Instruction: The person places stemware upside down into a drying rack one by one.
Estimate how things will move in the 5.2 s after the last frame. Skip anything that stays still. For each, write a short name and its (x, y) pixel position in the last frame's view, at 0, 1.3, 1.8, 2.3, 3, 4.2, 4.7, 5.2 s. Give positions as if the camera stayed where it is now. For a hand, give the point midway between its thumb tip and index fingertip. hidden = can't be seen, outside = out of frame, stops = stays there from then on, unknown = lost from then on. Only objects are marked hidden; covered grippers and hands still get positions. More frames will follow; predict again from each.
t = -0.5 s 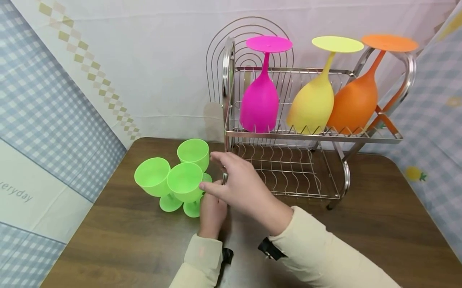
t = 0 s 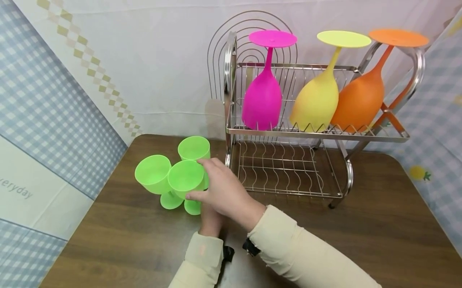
green plastic goblet: (188, 186) (184, 183) (191, 179) (212, 175) (223, 167) (242, 184) (245, 188) (246, 188)
right hand: (194, 178) (188, 174) (203, 173) (236, 172) (253, 171) (276, 179) (255, 189) (258, 191)

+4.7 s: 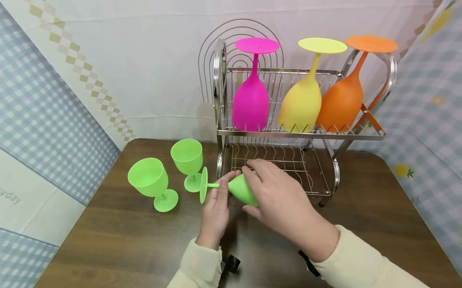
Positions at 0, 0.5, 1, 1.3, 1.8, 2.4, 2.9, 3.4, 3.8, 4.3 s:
green plastic goblet: (237, 188) (238, 188) (258, 173) (265, 171) (277, 175) (288, 175) (300, 167) (306, 168) (309, 169) (311, 170)
left hand: (233, 175) (234, 176) (234, 177) (221, 174) (223, 181) (222, 182) (222, 182) (222, 182) (222, 182) (215, 178)
right hand: (246, 188) (248, 190) (264, 178) (269, 178) (279, 179) (292, 178) (305, 166) (312, 167) (315, 170) (318, 173)

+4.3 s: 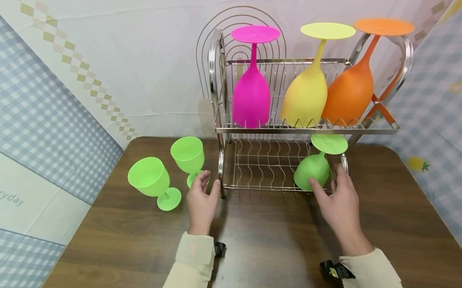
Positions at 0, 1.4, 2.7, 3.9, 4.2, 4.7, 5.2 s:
green plastic goblet: (190, 161) (190, 161) (203, 171) (273, 195) (278, 195) (292, 210) (296, 202)
left hand: (216, 176) (186, 162) (201, 162) (269, 186) (264, 184) (279, 205) (275, 201)
right hand: (325, 170) (330, 172) (318, 175) (277, 196) (282, 197) (290, 209) (292, 203)

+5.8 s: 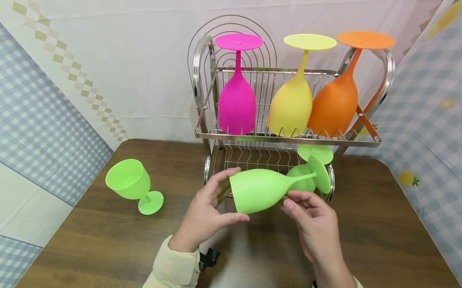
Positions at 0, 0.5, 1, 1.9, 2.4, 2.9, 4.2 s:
green plastic goblet: (271, 187) (278, 194) (280, 192) (266, 174) stops
left hand: (245, 193) (252, 199) (228, 175) (210, 173) (211, 173) (208, 172) (128, 159)
right hand: (286, 197) (287, 191) (284, 189) (265, 173) (269, 170) (273, 170) (296, 174)

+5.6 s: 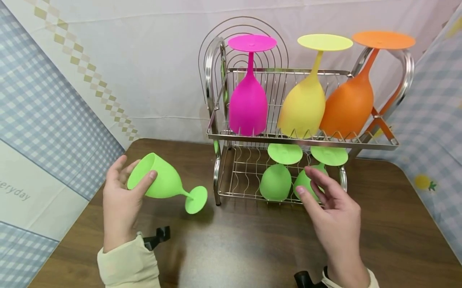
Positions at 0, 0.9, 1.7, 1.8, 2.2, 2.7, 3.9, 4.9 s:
green plastic goblet: (164, 182) (213, 175) (238, 179) (244, 184) (261, 198) (264, 187) (284, 191) (260, 183)
left hand: (142, 163) (185, 158) (211, 166) (216, 172) (235, 195) (239, 190) (217, 168) (221, 174)
right hand: (304, 178) (273, 190) (282, 188) (290, 188) (313, 189) (302, 185) (294, 182) (263, 179)

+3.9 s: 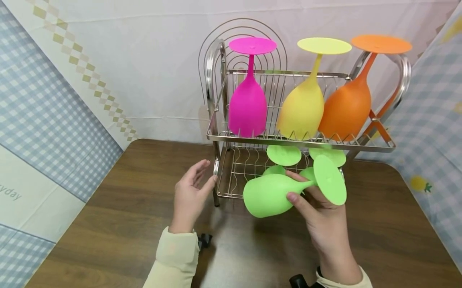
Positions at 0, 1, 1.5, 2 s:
green plastic goblet: (283, 192) (259, 184) (246, 177) hidden
right hand: (292, 184) (262, 180) (244, 171) unknown

